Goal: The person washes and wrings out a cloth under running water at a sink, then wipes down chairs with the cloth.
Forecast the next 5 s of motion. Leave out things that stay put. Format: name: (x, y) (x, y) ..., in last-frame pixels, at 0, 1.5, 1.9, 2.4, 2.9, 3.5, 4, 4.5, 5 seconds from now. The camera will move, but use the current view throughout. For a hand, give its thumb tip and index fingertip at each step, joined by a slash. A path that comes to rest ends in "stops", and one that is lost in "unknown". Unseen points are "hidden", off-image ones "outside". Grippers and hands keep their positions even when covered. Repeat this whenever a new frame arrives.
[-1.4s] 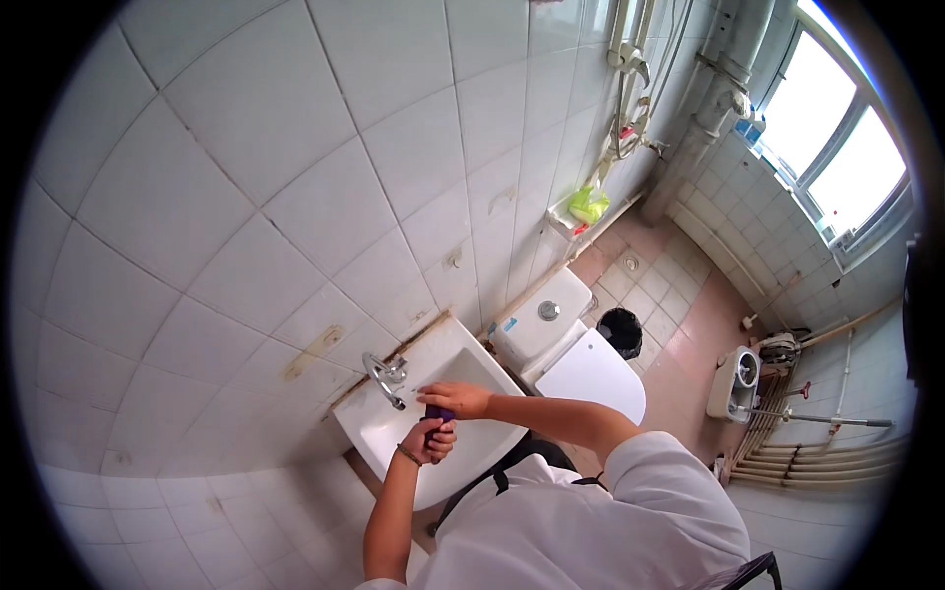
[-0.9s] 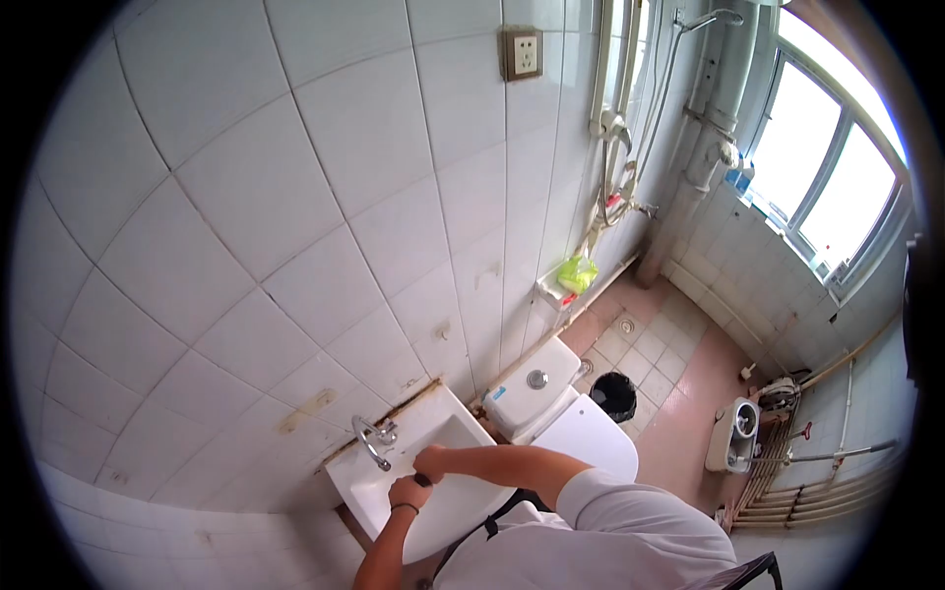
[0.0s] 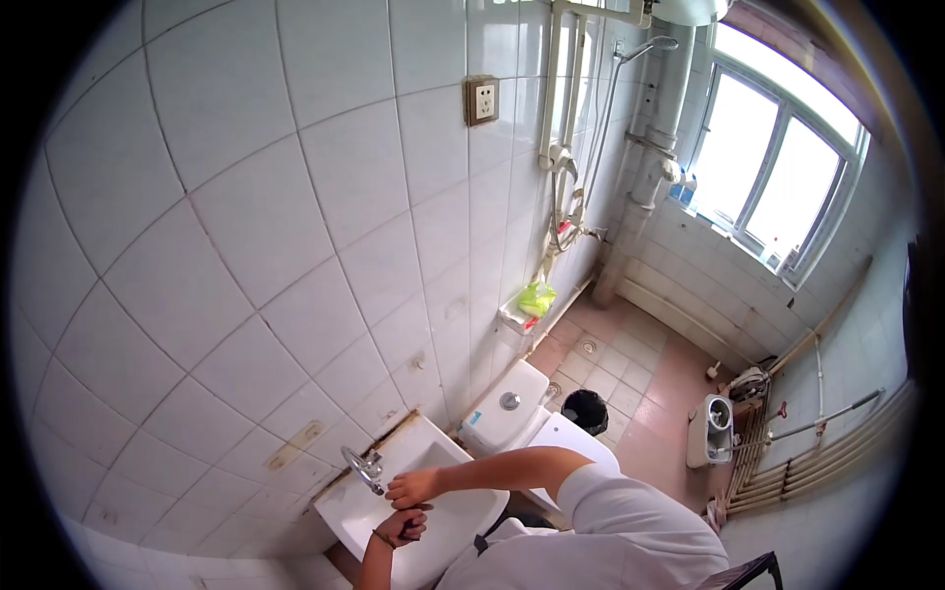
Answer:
purple cloth: (419, 507) (452, 521) outside hidden hidden hidden hidden hidden hidden
left hand: (420, 512)/(425, 512) (455, 535)/(446, 518) outside unknown
right hand: (410, 507)/(401, 503) (500, 562)/(502, 543) outside unknown

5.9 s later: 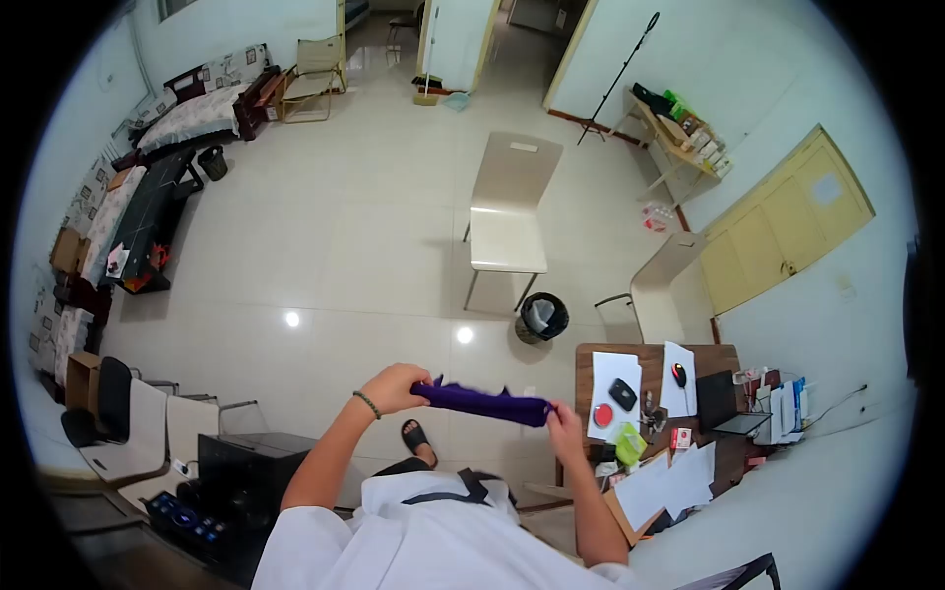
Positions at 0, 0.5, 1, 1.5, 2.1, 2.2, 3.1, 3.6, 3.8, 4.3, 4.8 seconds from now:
purple cloth: (483, 403) (389, 243) (332, 113) (348, 59) (441, 40) (457, 47) (479, 128) (501, 146) (521, 152) (507, 164) (506, 189)
left hand: (429, 403)/(428, 390) (364, 255)/(375, 247) (348, 114)/(350, 111) (366, 71)/(369, 63) (434, 47)/(446, 44) (447, 46)/(457, 43) (546, 116)/(555, 120) (566, 142)/(567, 152) (567, 143)/(569, 152) (567, 147)/(568, 154) (561, 149)/(567, 151)
right hand: (551, 411)/(544, 409) (434, 184)/(428, 184) (385, 120)/(382, 123) (350, 49)/(348, 49) (438, 39)/(443, 38) (452, 45)/(459, 45) (488, 124)/(492, 129) (505, 137)/(509, 143) (530, 144)/(531, 149) (511, 162)/(513, 166) (514, 185)/(518, 191)

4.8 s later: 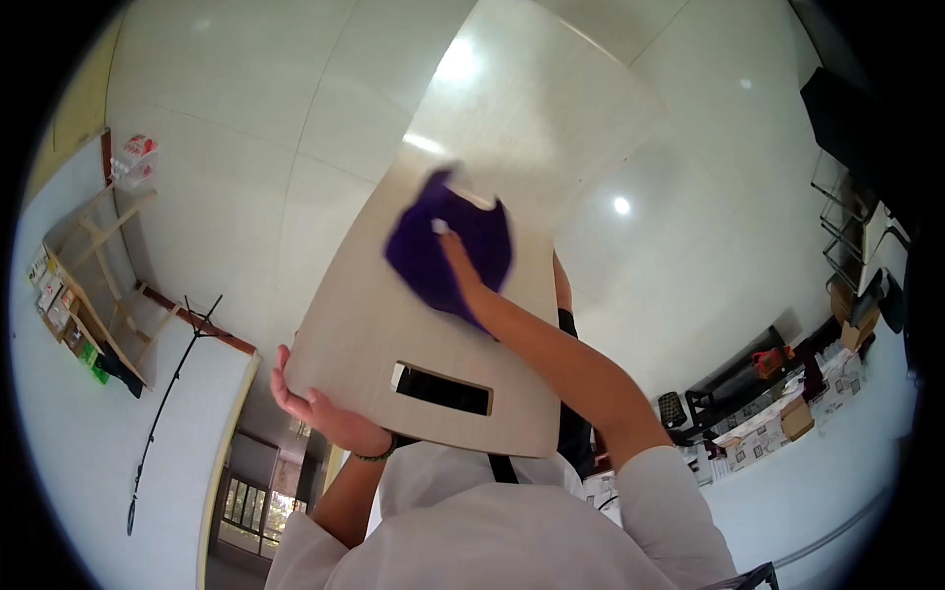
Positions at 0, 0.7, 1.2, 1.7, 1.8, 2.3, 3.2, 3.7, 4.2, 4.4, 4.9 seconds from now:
purple cloth: (449, 248) (540, 233) (454, 150) (572, 64) (551, 27) (459, 138) (571, 169) (499, 60) (470, 238) (480, 309) (323, 428)
left hand: (308, 386)/(275, 364) (311, 386)/(272, 365) (305, 391)/(272, 366) (309, 387)/(277, 364) (309, 387)/(278, 365) (311, 386)/(278, 363) (317, 389)/(280, 365) (314, 393)/(277, 370) (313, 401)/(290, 364) (303, 409)/(293, 367) (280, 435)/(252, 401)
right hand: (424, 252)/(415, 233) (529, 242)/(522, 223) (468, 163)/(451, 150) (567, 76)/(569, 48) (544, 40)/(550, 12) (478, 137)/(460, 118) (576, 195)/(577, 175) (493, 72)/(492, 47) (469, 236)/(451, 240) (476, 309)/(464, 309) (264, 403)/(271, 384)

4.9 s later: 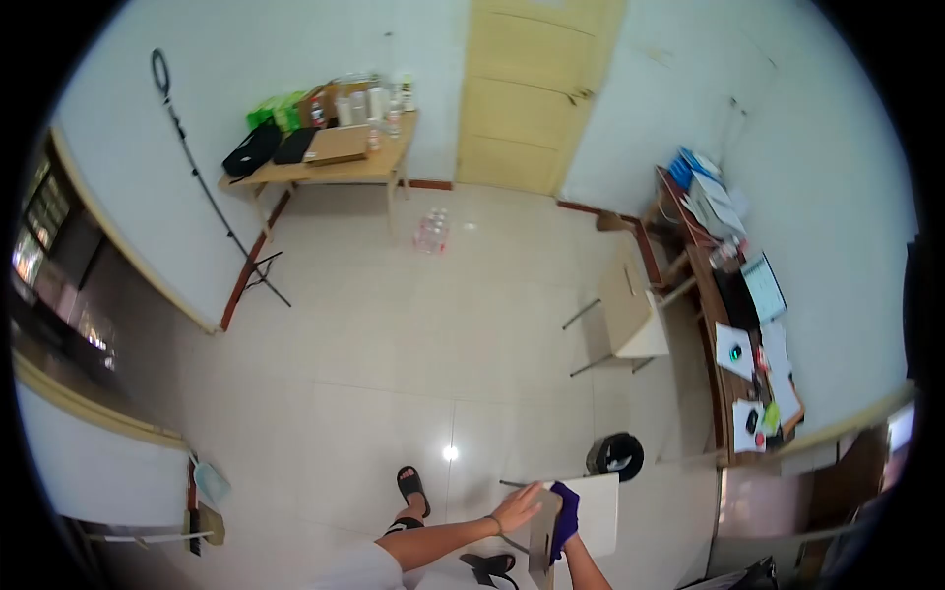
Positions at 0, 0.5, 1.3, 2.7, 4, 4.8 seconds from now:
purple cloth: (564, 518) (575, 475) (676, 312) (621, 256) (619, 328) (617, 299)
left hand: (535, 502)/(536, 482) (290, 407)/(289, 411) (446, 300)/(441, 307) (642, 232)/(640, 234) (636, 242)/(634, 251) (639, 241)/(634, 250)
right hand: (567, 493)/(550, 491) (578, 452)/(568, 451) (666, 301)/(666, 301) (621, 259)/(621, 259) (615, 324)/(620, 329) (613, 298)/(617, 294)

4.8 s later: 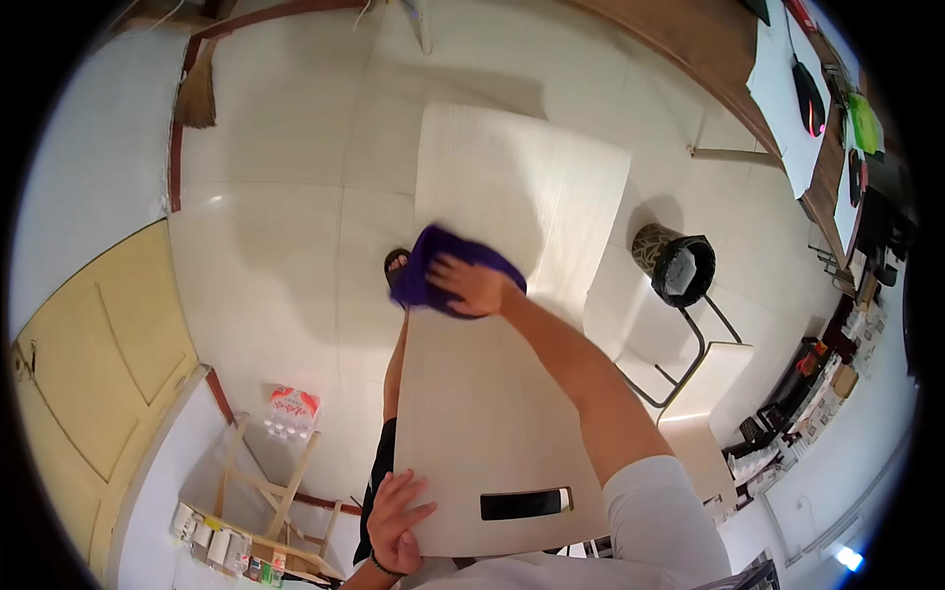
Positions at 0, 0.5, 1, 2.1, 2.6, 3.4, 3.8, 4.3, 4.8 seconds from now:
purple cloth: (452, 273) (513, 135) (573, 290) (512, 559) outside outside (739, 575) (795, 521) (854, 458)
left hand: (409, 527)/(432, 506) (420, 535)/(434, 509) (422, 539)/(437, 509) (449, 544)/(443, 502) outside outside (732, 586)/(741, 577) (787, 529)/(793, 524) (849, 467)/(854, 458)
right hand: (453, 295)/(433, 263) (505, 158)/(518, 117) (574, 307)/(568, 292) outside outside outside (736, 574)/(743, 568) (794, 522)/(797, 518) (851, 459)/(854, 456)

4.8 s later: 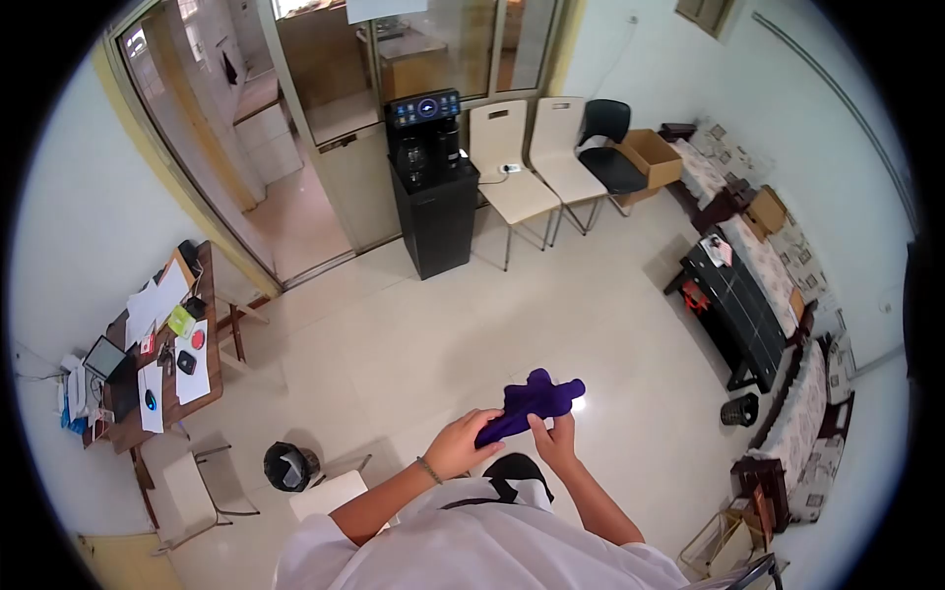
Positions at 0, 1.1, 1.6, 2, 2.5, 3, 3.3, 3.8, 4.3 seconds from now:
purple cloth: (532, 404) (278, 224) (230, 226) (236, 174) (293, 143) (384, 165) (459, 193) (572, 190) (631, 190)
left hand: (503, 445)/(499, 418) (280, 232)/(261, 221) (228, 233)/(222, 228) (237, 183)/(234, 177) (286, 153)/(296, 140) (379, 169)/(395, 172) (452, 194)/(467, 203) (562, 188)/(568, 192) (629, 185)/(629, 190)
right hand: (530, 415)/(536, 399) (288, 217)/(290, 223) (240, 217)/(240, 219) (239, 170)/(235, 167) (297, 139)/(302, 140) (379, 164)/(402, 152) (467, 191)/(477, 191) (579, 188)/(591, 194) (662, 214)/(665, 221)

